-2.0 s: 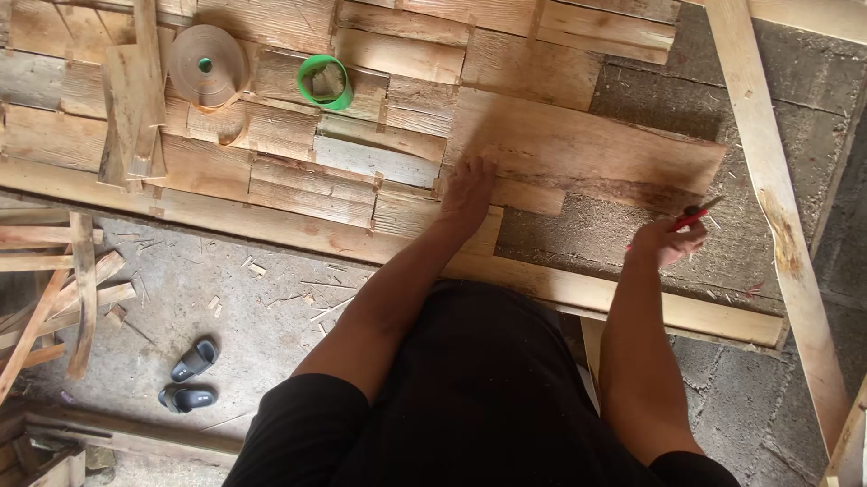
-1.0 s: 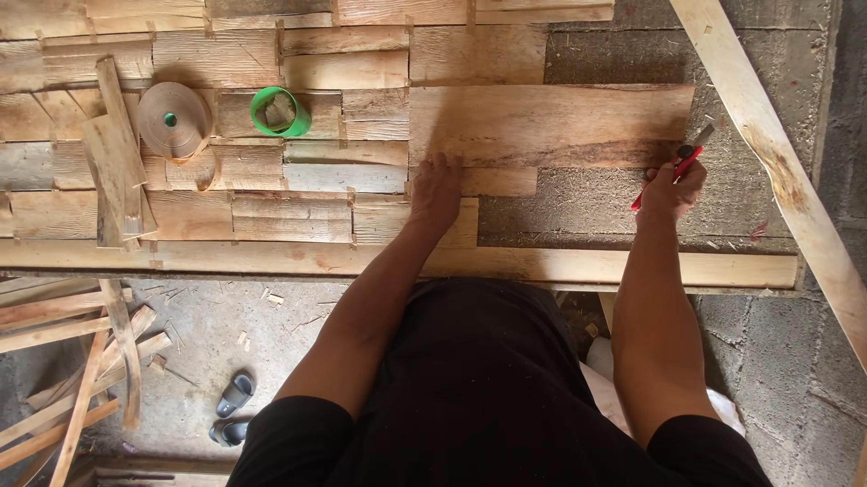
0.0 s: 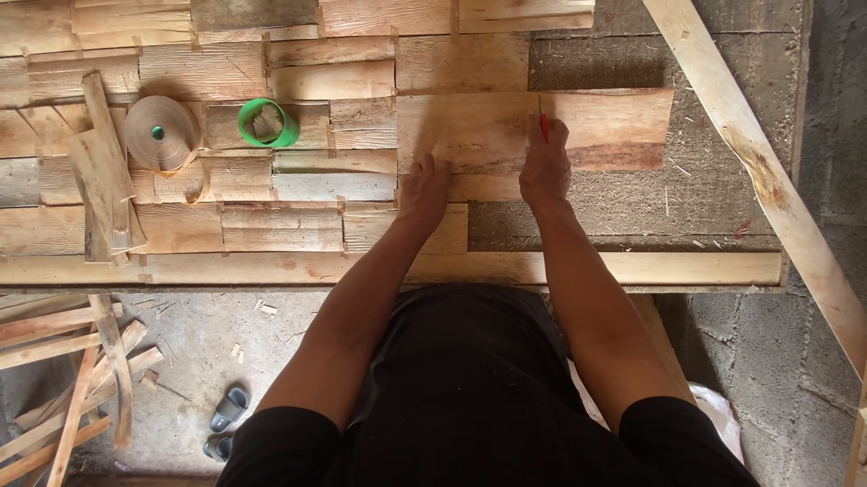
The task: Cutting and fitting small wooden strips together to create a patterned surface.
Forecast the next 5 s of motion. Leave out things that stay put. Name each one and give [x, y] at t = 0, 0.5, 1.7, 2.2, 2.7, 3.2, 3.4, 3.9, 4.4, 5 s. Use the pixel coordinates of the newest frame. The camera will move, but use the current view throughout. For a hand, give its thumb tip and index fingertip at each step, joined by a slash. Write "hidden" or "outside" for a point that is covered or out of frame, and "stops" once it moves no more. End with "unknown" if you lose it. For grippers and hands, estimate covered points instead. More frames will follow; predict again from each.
red utility knife: [545, 126] [541, 129] [530, 118] stops
left hand: [438, 188]/[446, 159] [469, 159]/[466, 154] [488, 164]/[501, 133] [488, 165]/[501, 133] stops
right hand: [539, 161]/[531, 112] [517, 158]/[535, 116] [529, 139]/[538, 108] [528, 144]/[537, 109] [529, 146]/[536, 109] [535, 131]/[537, 106] stops

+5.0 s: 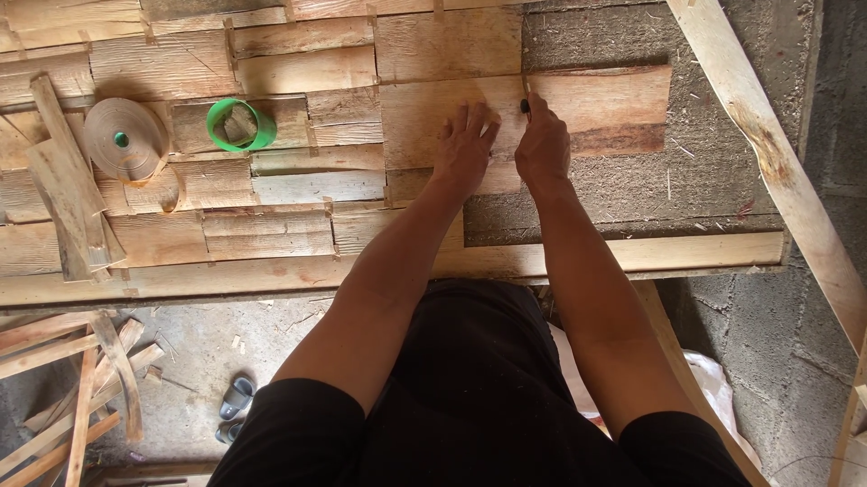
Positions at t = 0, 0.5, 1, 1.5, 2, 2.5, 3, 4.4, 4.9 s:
red utility knife: [527, 104] [523, 100] [522, 111] [522, 130] [522, 148] [521, 163] [521, 174] [524, 103] [523, 100]
right hand: [530, 122]/[534, 91] [527, 116]/[528, 89] [526, 130]/[530, 99] [528, 150]/[530, 118] [528, 166]/[529, 137] [529, 180]/[528, 153] [527, 195]/[528, 165] [526, 124]/[532, 90] [527, 127]/[532, 87]

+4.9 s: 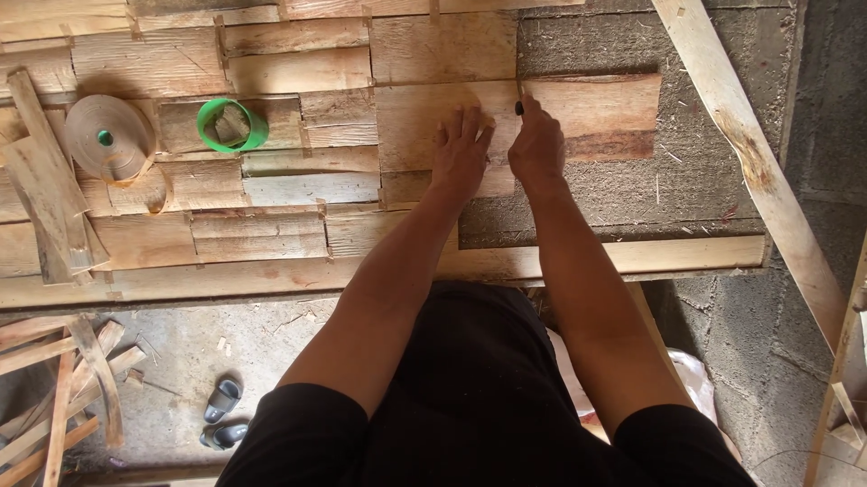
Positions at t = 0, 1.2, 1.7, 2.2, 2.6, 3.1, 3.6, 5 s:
red utility knife: [520, 106] [517, 167] [514, 194] [524, 126] [521, 120] [519, 120] [518, 108] [513, 198]
right hand: [524, 132]/[529, 93] [524, 183]/[519, 159] [522, 214]/[521, 186] [523, 145]/[532, 111] [522, 139]/[529, 104] [521, 137]/[527, 103] [526, 127]/[524, 103] [523, 224]/[516, 188]

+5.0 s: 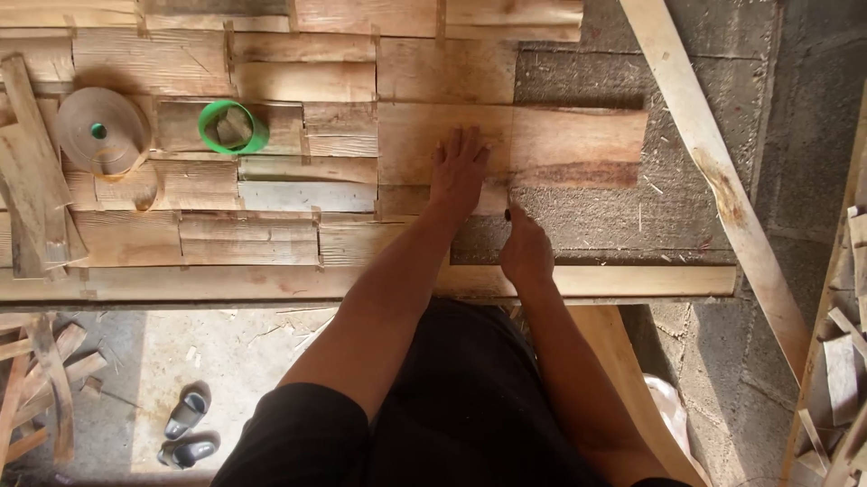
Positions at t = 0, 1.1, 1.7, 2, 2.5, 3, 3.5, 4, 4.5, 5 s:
red utility knife: [509, 211] [518, 134] [518, 127] [518, 130] [514, 177] [582, 245] stops
veneer piece with dark brown edge: hidden hidden hidden hidden hidden hidden hidden [582, 144] [587, 142] [667, 132]
right hand: [518, 237]/[512, 203] [519, 155]/[527, 121] [524, 144]/[527, 113] [520, 157]/[521, 126] [518, 198]/[516, 176] [589, 252]/[592, 246] [614, 171]/[636, 141] [647, 136]/[653, 136] [653, 141]/[663, 131] [683, 197]/[686, 183]

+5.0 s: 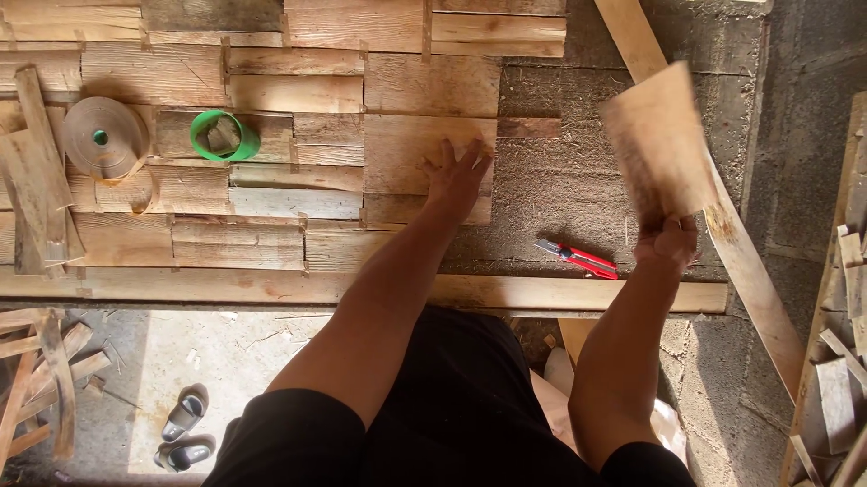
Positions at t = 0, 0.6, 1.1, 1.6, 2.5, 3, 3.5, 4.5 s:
red utility knife: [580, 260] [580, 260] [575, 252] [497, 155] [449, 130] [468, 110] [491, 107] [401, 233]
wide light wood veneer sheet: [429, 156] [429, 156] [429, 156] [429, 156] [406, 149] [417, 152] [414, 149] [314, 252]
veneer piece with dark brown edge: [658, 143] [678, 141] stops
left hand: [464, 184]/[489, 153] [468, 191]/[469, 160] [389, 219]/[376, 197] [383, 279]/[364, 245] [377, 296]/[349, 264] [370, 292]/[350, 269] [370, 278]/[347, 258] [314, 274]/[316, 273]
right hand: [678, 209]/[681, 195] [601, 244]/[613, 232] [580, 262]/[590, 251] [490, 179]/[498, 159] [451, 166]/[462, 109] [466, 150]/[477, 118] [477, 141]/[493, 134] [385, 259]/[392, 245]

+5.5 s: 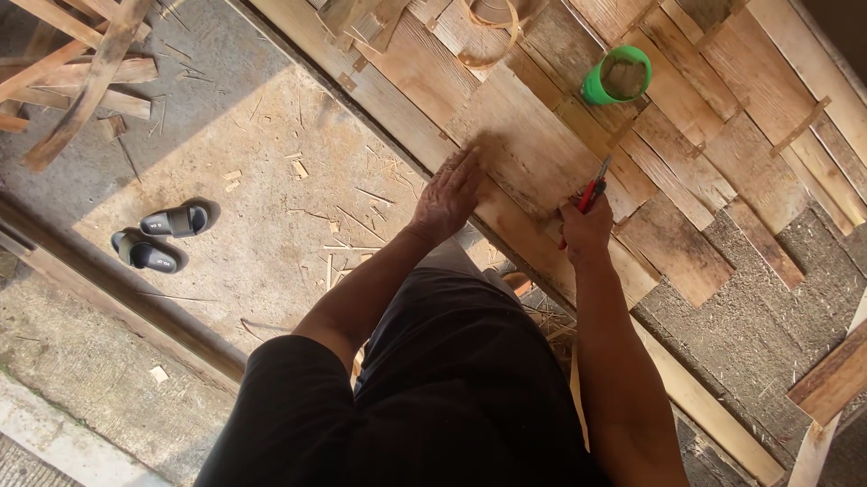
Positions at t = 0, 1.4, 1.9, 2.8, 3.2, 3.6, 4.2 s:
red utility knife: [589, 195] [560, 120] [502, 91] [496, 83] [494, 85] [506, 83] [524, 80]
wide light wood veneer sheet: [524, 143] [506, 127] [509, 102] [509, 102] [509, 102] [492, 105] [509, 112]
left hand: [486, 197]/[484, 161] [496, 151]/[489, 139] [494, 151]/[485, 125] [495, 149]/[488, 119] [496, 150]/[485, 120] [476, 126]/[455, 88] [476, 126]/[473, 119]
right hand: [562, 200]/[576, 192] [553, 140]/[556, 138] [519, 107]/[519, 92] [512, 105]/[515, 84] [507, 105]/[512, 95] [524, 102]/[521, 88] [538, 100]/[540, 88]

